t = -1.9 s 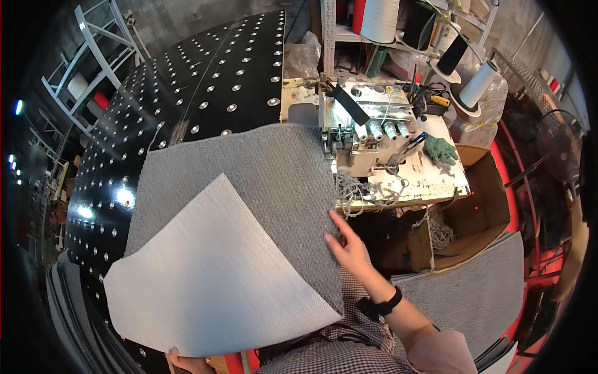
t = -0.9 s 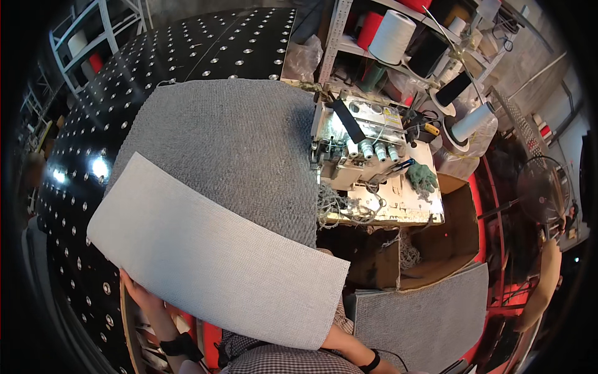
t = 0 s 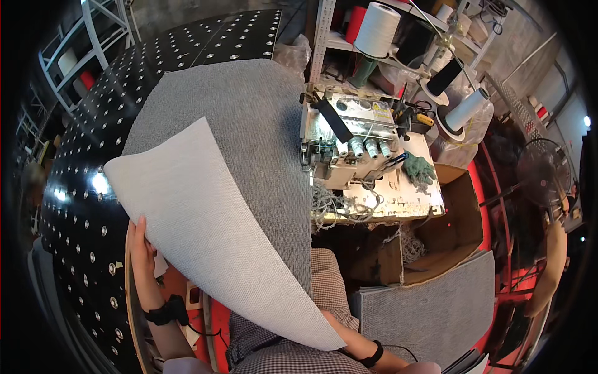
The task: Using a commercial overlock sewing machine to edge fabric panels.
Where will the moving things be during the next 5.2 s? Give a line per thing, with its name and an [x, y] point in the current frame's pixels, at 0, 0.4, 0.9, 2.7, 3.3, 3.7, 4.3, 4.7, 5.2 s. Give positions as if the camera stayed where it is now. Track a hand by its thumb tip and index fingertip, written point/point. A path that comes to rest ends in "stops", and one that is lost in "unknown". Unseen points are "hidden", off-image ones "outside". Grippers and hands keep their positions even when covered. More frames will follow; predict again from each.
grey fabric mat with white backing: [226, 178] [236, 153] [247, 131] [226, 100] [178, 174] [181, 209] [201, 191] [209, 172] [221, 158]
small dark thread snips: hidden [311, 294] [312, 247] [319, 239] [297, 191] [311, 227] [314, 261] stops
left hand: [140, 220]/[143, 212] [146, 192]/[150, 183] [158, 151]/[165, 140] [149, 110]/[151, 105] [112, 270]/[117, 258] [163, 325]/[163, 305] [128, 279]/[140, 263] [128, 249]/[133, 239] [138, 209]/[140, 198]
right hand: [300, 330]/[293, 311] [293, 302]/[298, 268] [299, 247]/[313, 219] [311, 242]/[317, 215] [288, 188]/[282, 179] [300, 224]/[291, 223] [303, 258]/[294, 271] [308, 260]/[299, 276] [303, 267]/[291, 257]

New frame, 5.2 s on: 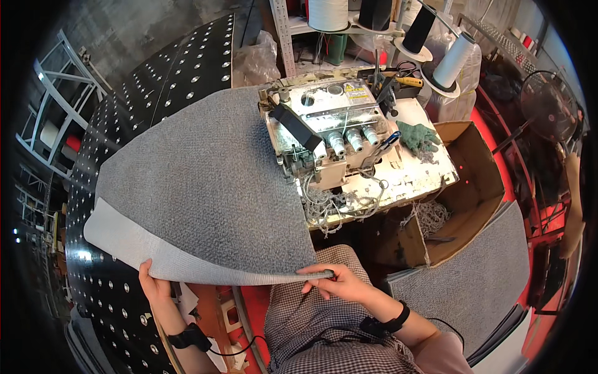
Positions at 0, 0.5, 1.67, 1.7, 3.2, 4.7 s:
grey fabric mat with white backing: [206, 192] [207, 168] [194, 155] [194, 161] [169, 226] [216, 314]
small dark thread snips: [327, 275] [329, 246] [336, 230] [334, 231] [261, 296] [332, 280]
left hand: [148, 260]/[148, 249] [143, 218]/[142, 203] [142, 224]/[140, 217] [149, 234]/[147, 227] [120, 315]/[125, 318] unknown
right hand: [314, 282]/[301, 274] [319, 240]/[297, 239] [316, 233]/[308, 228] [319, 233]/[312, 228] [252, 304]/[246, 300] [317, 286]/[313, 265]

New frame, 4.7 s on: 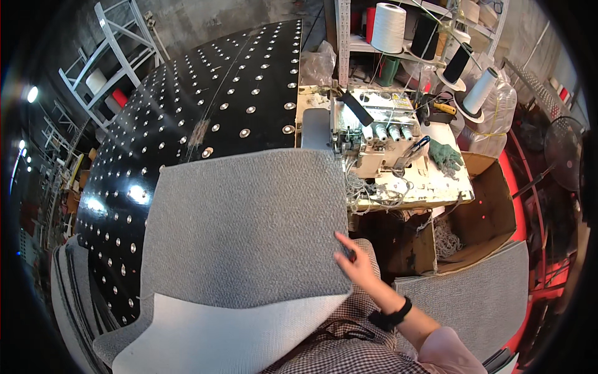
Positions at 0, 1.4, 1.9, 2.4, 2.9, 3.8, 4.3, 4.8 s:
grey fabric mat with white backing: [238, 257] [250, 214] [251, 199] [258, 179] [262, 158] [271, 116] [270, 100] [218, 127]
small dark thread snips: [351, 255] [337, 311] [339, 308] [341, 285] [340, 251] [343, 194] [351, 191] hidden
left hand: outside [163, 325]/[162, 310] [171, 299]/[166, 280] [173, 265]/[172, 248] [175, 223]/[179, 210] [194, 154]/[192, 147] [211, 129]/[208, 123] [169, 170]/[168, 166]
right hand: [337, 258]/[338, 237] [331, 323]/[317, 307] [326, 319]/[312, 304] [326, 299]/[315, 283] [325, 265]/[317, 249] [327, 199]/[323, 190] [339, 194]/[332, 186] [430, 197]/[435, 185]

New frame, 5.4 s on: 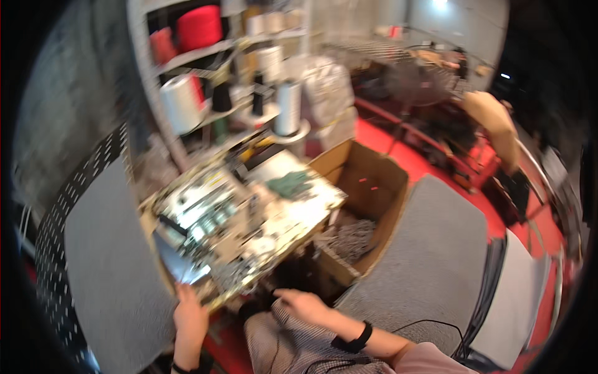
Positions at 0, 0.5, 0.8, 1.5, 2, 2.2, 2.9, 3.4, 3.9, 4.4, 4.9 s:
grey fabric mat with white backing: [117, 271] [105, 259] [111, 253] [127, 254] [120, 256] [123, 255] [120, 292] [119, 291] [120, 289] [121, 288] [122, 282]
small dark thread snips: hidden hidden hidden [219, 290] [203, 292] [208, 293] [203, 293] [205, 290] [203, 292] [202, 293] [214, 290]
left hand: [205, 310]/[187, 286] [162, 295]/[158, 292] [163, 301]/[164, 297] [196, 306]/[199, 300] [189, 303]/[176, 287] [192, 304]/[187, 298] [194, 299]/[182, 288] [194, 299]/[181, 289] unknown
right hand: [283, 304]/[280, 291] [313, 319]/[313, 309] [316, 319]/[314, 311] [212, 299]/[211, 294] [190, 293]/[194, 297] [193, 297]/[197, 302] [197, 280]/[192, 265] [202, 279]/[197, 262] [201, 282]/[195, 263] [200, 283]/[197, 268] [200, 297]/[202, 283]

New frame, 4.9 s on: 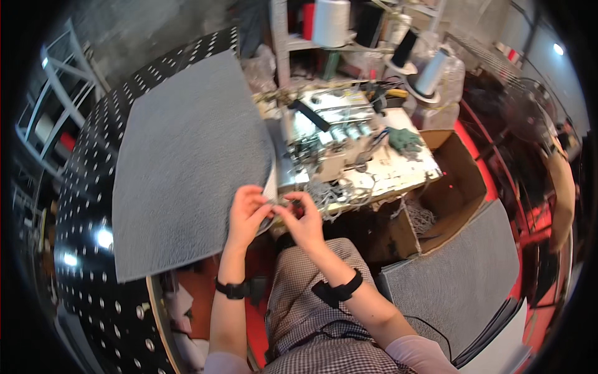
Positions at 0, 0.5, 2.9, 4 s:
grey fabric mat with white backing: [189, 168] [188, 138] [490, 301] [466, 287]
left hand: [267, 207]/[258, 191] [220, 228]/[216, 211] [372, 257]/[374, 243] [396, 290]/[391, 286]
right hand: [277, 210]/[286, 196] [273, 212]/[278, 195] [499, 352]/[503, 351] [486, 331]/[486, 332]

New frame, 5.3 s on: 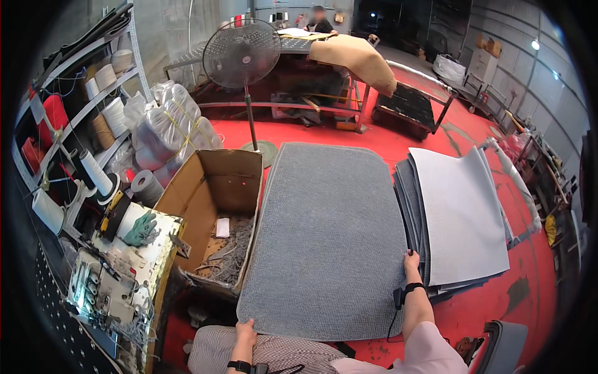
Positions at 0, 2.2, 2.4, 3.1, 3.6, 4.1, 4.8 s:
grey fabric mat with white backing: [325, 238] [314, 255] [308, 259] [304, 256] [290, 274] [243, 273] hidden
small dark thread snips: [410, 252] [374, 253] [368, 258] [356, 249] [239, 267] [196, 210] hidden
left hand: [251, 320]/[246, 317] [246, 310]/[245, 310] [248, 318]/[247, 313] [246, 312]/[248, 309] [206, 305]/[208, 302] [276, 345]/[256, 320] unknown
right hand: [405, 254]/[408, 251] [371, 260]/[373, 248] [370, 263]/[372, 249] [356, 255]/[351, 244] [241, 272]/[234, 268] [184, 216]/[194, 212] unknown

